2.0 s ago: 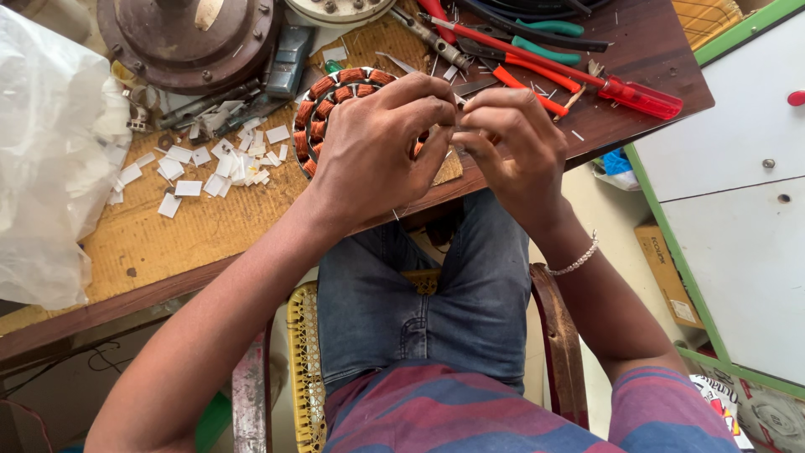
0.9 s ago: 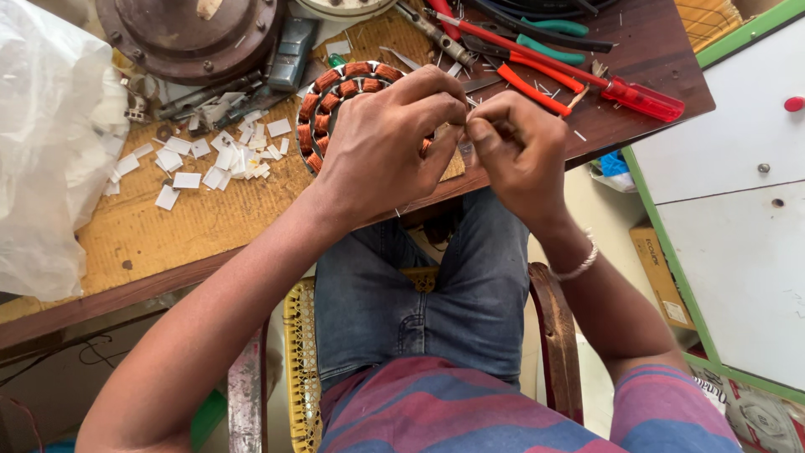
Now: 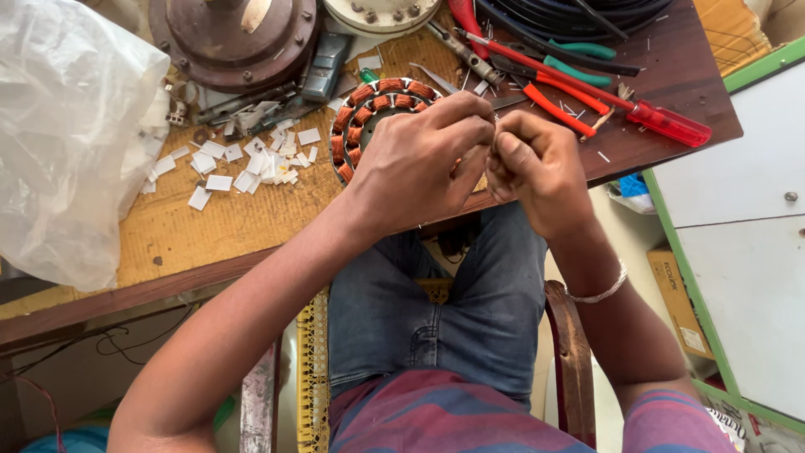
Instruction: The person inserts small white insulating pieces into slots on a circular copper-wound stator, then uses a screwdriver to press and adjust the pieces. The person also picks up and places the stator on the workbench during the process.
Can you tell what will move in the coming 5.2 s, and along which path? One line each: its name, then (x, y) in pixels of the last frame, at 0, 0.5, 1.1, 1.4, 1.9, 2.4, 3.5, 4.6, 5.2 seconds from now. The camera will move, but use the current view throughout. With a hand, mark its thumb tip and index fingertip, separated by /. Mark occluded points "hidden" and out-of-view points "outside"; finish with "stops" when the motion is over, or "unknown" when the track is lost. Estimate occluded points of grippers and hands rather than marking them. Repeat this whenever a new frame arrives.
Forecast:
copper-wound stator: (381, 121) (385, 127) (381, 124) (380, 126) (380, 129) (383, 125) (403, 130) (401, 139) (401, 139)
steel scissors: (440, 81) (440, 81) (440, 81) (440, 81) (440, 81) (440, 81) hidden (580, 280) (485, 293)
left hand: (483, 152)/(480, 140) (479, 149)/(485, 136) (477, 147)/(479, 136) (477, 150)/(479, 139) (476, 149)/(480, 137) (476, 149)/(477, 137) (480, 146)/(486, 135) (537, 238)/(520, 150) (477, 310)/(492, 264)
right hand: (500, 137)/(489, 148) (484, 143)/(499, 138) (486, 142)/(503, 129) (494, 135)/(494, 134) (481, 147)/(497, 134) (493, 132)/(490, 121) (516, 130)/(518, 114) (547, 270)/(582, 253) (489, 296)/(498, 294)

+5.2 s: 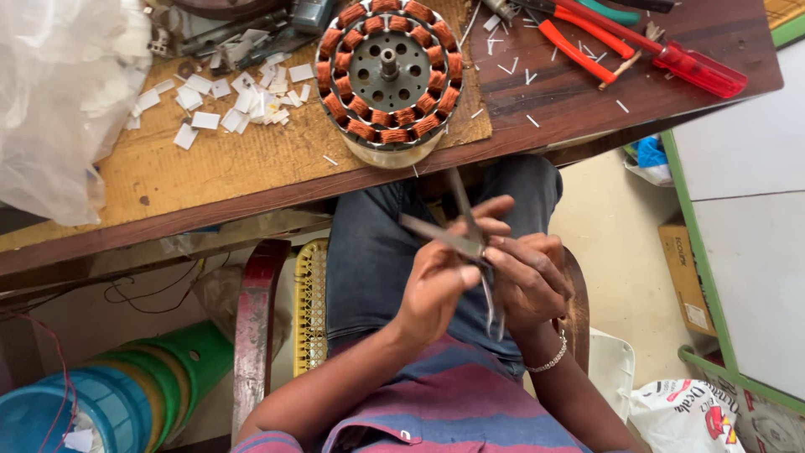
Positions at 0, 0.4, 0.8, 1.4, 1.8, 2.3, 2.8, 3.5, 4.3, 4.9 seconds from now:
copper-wound stator: (389, 72) (389, 72) (389, 72) (389, 72) (389, 36) (386, 37) (406, 59) (407, 69) (250, 64) (410, 145)
steel scissors: (478, 252) (463, 259) (471, 235) (514, 196) (481, 176) (482, 173) (533, 131) (523, 65) (526, 76) (526, 76)
left hand: (467, 268)/(488, 221) (452, 249)/(454, 238) (486, 246)/(492, 242) (499, 67)/(495, 29) (493, 69)/(492, 58) (492, 67)/(488, 58) (396, 5)/outside (430, 169)/outside (93, 60)/outside (268, 93)/(422, 81)
right hand: (483, 256)/(492, 254) (490, 293)/(480, 262) (481, 302)/(487, 266) (498, 275)/(485, 226) (471, 255)/(452, 206) (476, 246)/(459, 218) (537, 202)/(535, 174) (524, 113)/(524, 90) (546, 110)/(539, 89) (387, 147)/(400, 104)

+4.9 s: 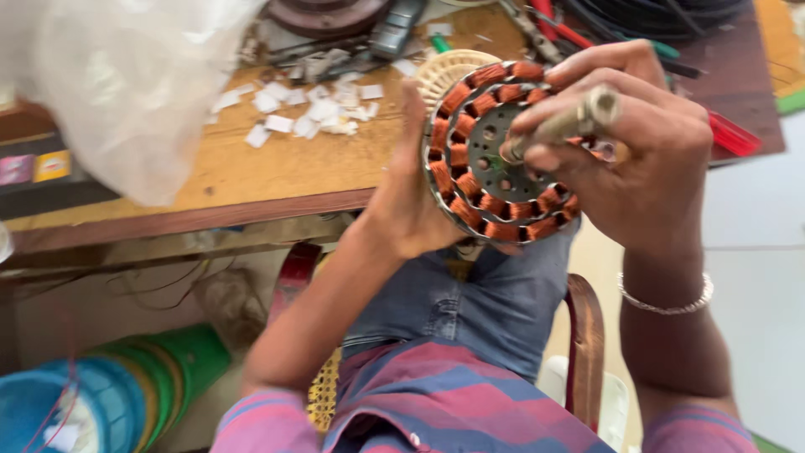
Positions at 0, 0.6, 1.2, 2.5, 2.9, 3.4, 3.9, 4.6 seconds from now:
copper-wound stator: (509, 151) (669, 57) (643, 72) (491, 98) (480, 106) (488, 102) (494, 96) (501, 97)
left hand: (392, 92)/(512, 101) (294, 235)/(368, 241) (265, 284)/(343, 272) (298, 285)/(378, 274) (303, 283)/(384, 270) (481, 169)/(478, 123) (499, 130)/(494, 122) (535, 56)/(526, 52)
right hand: (502, 146)/(521, 111) (712, 67)/(677, 36) (761, 45)/(690, 21) (486, 65)/(507, 52) (486, 90)/(507, 66) (648, 165)/(626, 174) (608, 210)/(592, 217) (610, 211)/(585, 221)

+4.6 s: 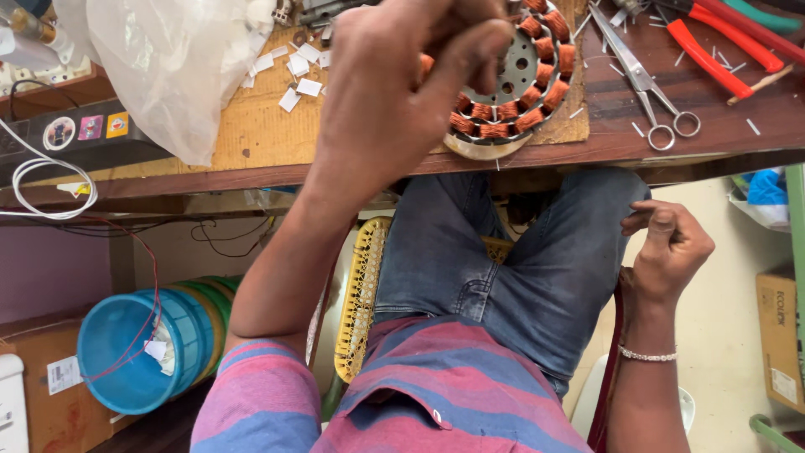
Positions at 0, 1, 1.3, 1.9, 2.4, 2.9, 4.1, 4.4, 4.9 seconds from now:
copper-wound stator: (501, 69) (486, 75) (486, 82) (488, 83) (493, 73) (457, 67) stops
translucent plastic bag: (170, 63) (170, 63) (170, 63) (170, 63) (170, 63) (170, 63) (83, 120) (125, 111) (125, 111)
left hand: (504, 24)/(491, 20) (451, 157)/(457, 122) (443, 165)/(461, 125) (445, 153)/(470, 135) (458, 137)/(479, 129) (186, 121)/(217, 95) (157, 109)/(157, 122) (270, 87)/(286, 54) (280, 120)/(276, 91)
right hand: (661, 202)/(633, 211) (534, 87)/(538, 93) (544, 89)/(539, 101) (542, 75)/(538, 91) (573, 93)/(560, 103) (612, 148)/(587, 163) (540, 214)/(530, 226) (538, 216)/(527, 228) (525, 220)/(516, 233)

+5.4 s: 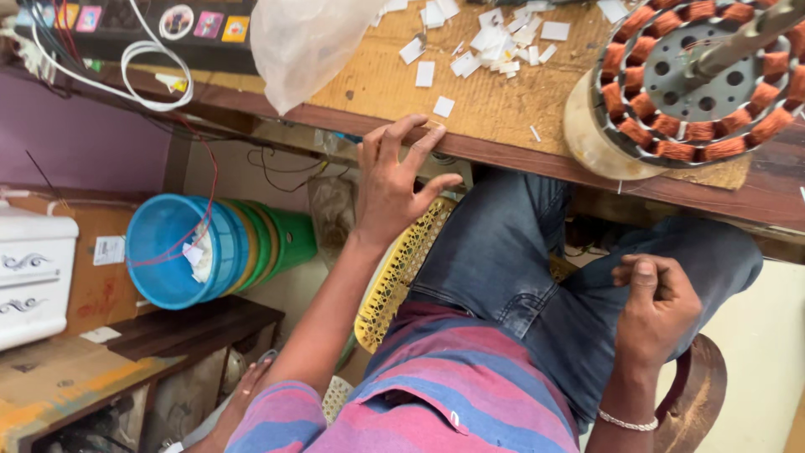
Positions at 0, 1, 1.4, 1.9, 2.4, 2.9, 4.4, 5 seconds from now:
copper-wound stator: (698, 78) (698, 78) (698, 78) (698, 78) (698, 78) (698, 78) (777, 63) (733, 48)
small white insulating piece: (443, 107) (514, 233) (541, 285) (547, 287) (542, 276) (549, 259) outside (741, 121)
left hand: (454, 179)/(438, 132) (505, 231)/(508, 224) (533, 286)/(534, 288) (537, 284)/(541, 287) (532, 279)/(533, 276) (541, 258)/(536, 259) outside/(788, 94) (676, 56)/(659, 61)
right hand: (643, 254)/(626, 263) (558, 278)/(556, 262) (548, 297)/(553, 285) (558, 294)/(561, 287) (550, 276)/(553, 271) (554, 256)/(558, 256) outside (755, 123)/(765, 127)

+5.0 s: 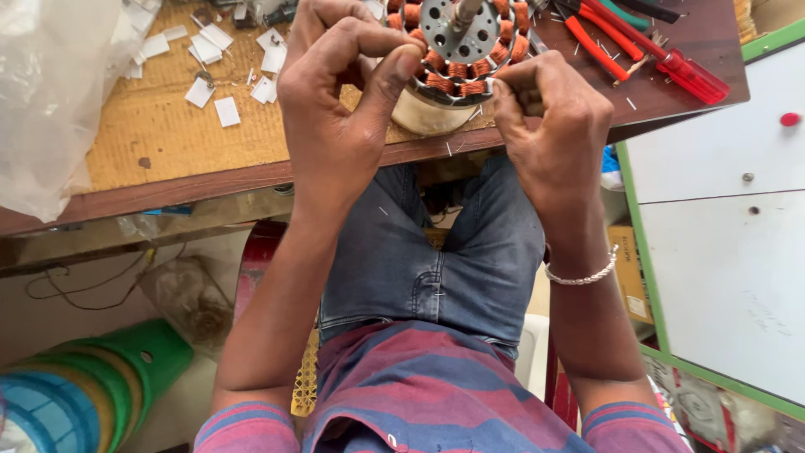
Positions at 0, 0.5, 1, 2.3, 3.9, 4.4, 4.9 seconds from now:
copper-wound stator: (458, 31) (451, 41) (449, 36) (497, 27) hidden hidden hidden
left hand: (418, 51)/(408, 57) (389, 41)/(384, 42) (422, 58)/(414, 60) (455, 133)/(457, 96) unknown
right hand: (499, 85)/(506, 86) (499, 91)/(505, 92) (495, 78)/(496, 74) (592, 228)/(589, 242) (438, 296)/(417, 291) (448, 316)/(423, 314) (453, 271)/(421, 262)

